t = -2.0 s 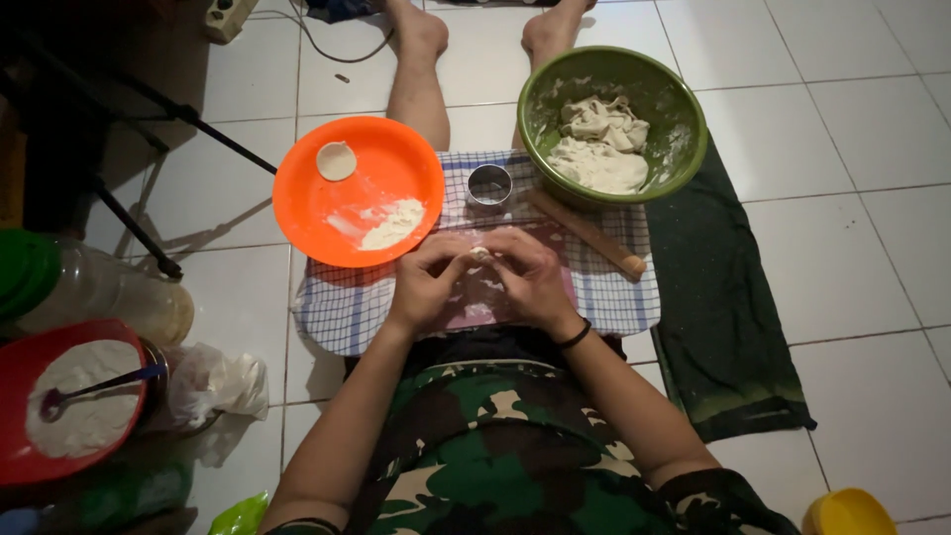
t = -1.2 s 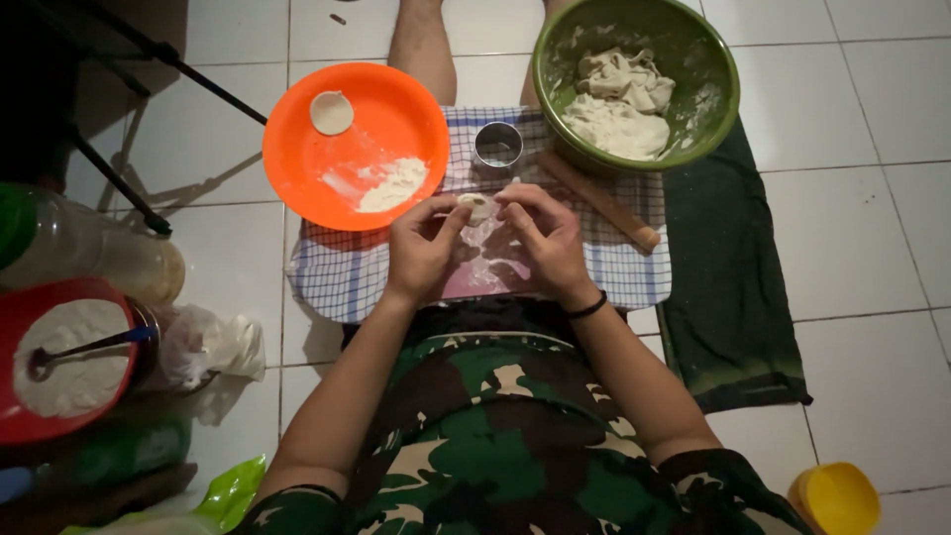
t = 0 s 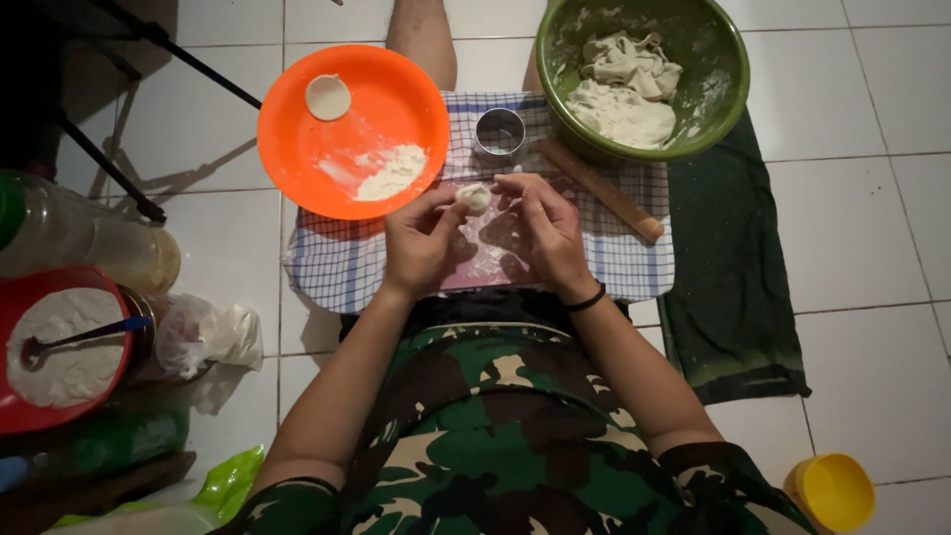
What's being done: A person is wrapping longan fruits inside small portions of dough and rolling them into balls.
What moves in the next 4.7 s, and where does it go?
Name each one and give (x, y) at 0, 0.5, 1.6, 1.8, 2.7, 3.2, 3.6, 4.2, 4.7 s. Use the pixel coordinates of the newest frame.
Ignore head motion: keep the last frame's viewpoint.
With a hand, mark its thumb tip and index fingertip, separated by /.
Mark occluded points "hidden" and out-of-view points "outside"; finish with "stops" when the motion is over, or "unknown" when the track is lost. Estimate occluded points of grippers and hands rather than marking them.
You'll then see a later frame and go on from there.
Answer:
small white dough ball: (474, 198) (488, 212) (485, 205) (487, 205) (497, 213) (480, 200) (487, 214) (485, 240) (491, 259)
left hand: (466, 203)/(467, 193) (486, 226)/(487, 220) (477, 207)/(481, 198) (480, 209)/(485, 197) (482, 216)/(496, 216) (472, 201)/(474, 187) (491, 217)/(489, 195) (506, 255)/(501, 225) (530, 279)/(528, 249)
right hand: (528, 186)/(495, 179) (489, 212)/(481, 200) (518, 196)/(500, 187) (530, 227)/(498, 191) (500, 214)/(494, 197) (502, 206)/(498, 189) (499, 212)/(499, 211) (489, 253)/(494, 251) (513, 271)/(521, 267)

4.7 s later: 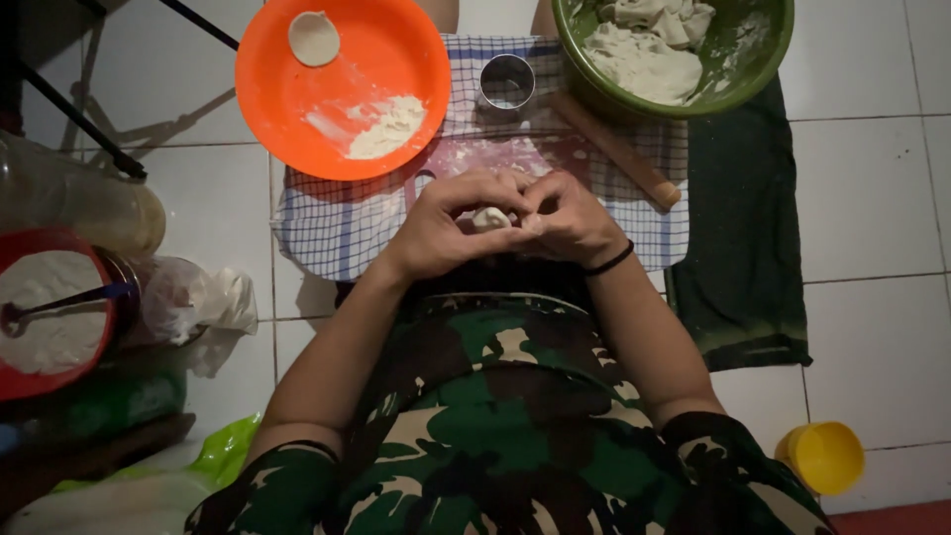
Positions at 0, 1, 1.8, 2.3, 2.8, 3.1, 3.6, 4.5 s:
small white dough ball: (492, 220) (486, 216) (482, 209) (478, 206) (483, 200) (493, 206) (499, 213) (467, 160)
left hand: (534, 243)/(533, 210) (523, 241)/(526, 203) (523, 231)/(529, 196) (512, 238)/(517, 201) (513, 235)/(519, 197) (525, 245)/(531, 209) (536, 244)/(538, 217) (500, 163)/(490, 131)
right hand: (514, 231)/(523, 226) (511, 230)/(516, 225) (507, 224)/(514, 217) (507, 232)/(514, 227) (513, 237)/(521, 230) (523, 240)/(532, 231) (526, 252)/(530, 234) (505, 155)/(511, 156)

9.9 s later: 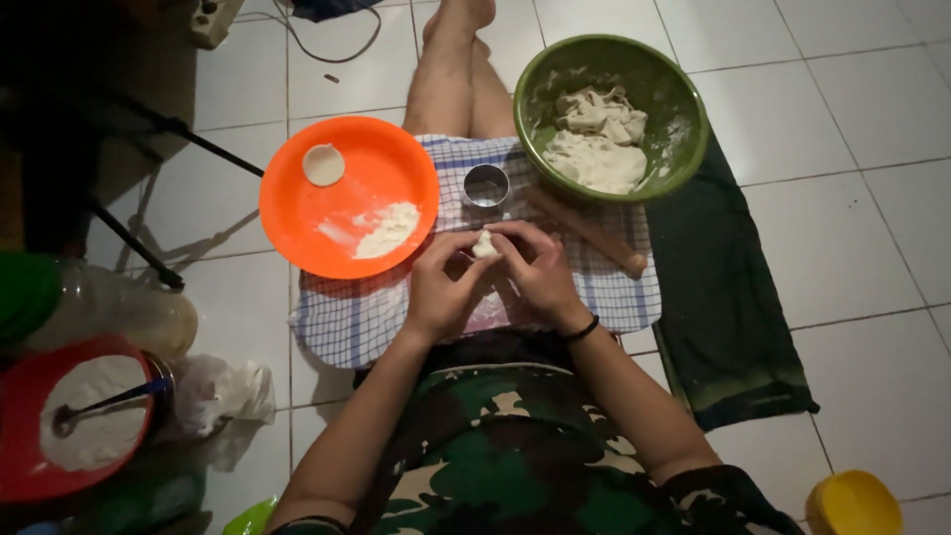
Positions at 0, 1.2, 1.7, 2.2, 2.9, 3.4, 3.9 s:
right hand: (490, 240)/(483, 231) (491, 240)/(482, 230) (489, 241)/(480, 234) (478, 257)/(483, 235) (482, 254)/(488, 213) (488, 244)/(487, 223) (489, 242)/(484, 229)

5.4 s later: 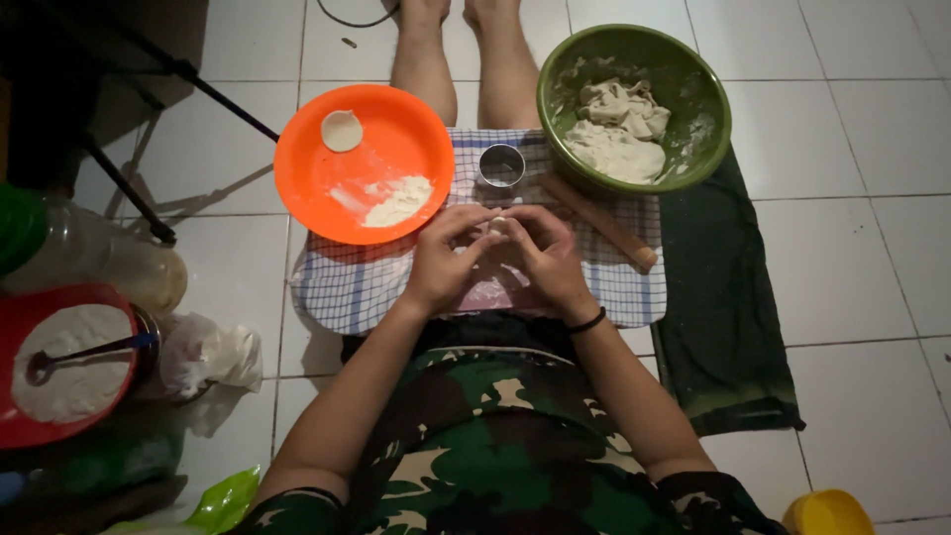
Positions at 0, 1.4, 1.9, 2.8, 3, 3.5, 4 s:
left hand: (501, 238)/(498, 208) (497, 232)/(500, 225) (505, 244)/(495, 209) (497, 237)/(494, 225) (494, 236)/(495, 236) (507, 249)/(493, 194) (486, 228)/(488, 210)
right hand: (505, 225)/(499, 214) (496, 237)/(489, 211) (504, 227)/(501, 219) (507, 228)/(500, 221) (485, 253)/(485, 206) (519, 218)/(502, 221) (486, 248)/(495, 228)

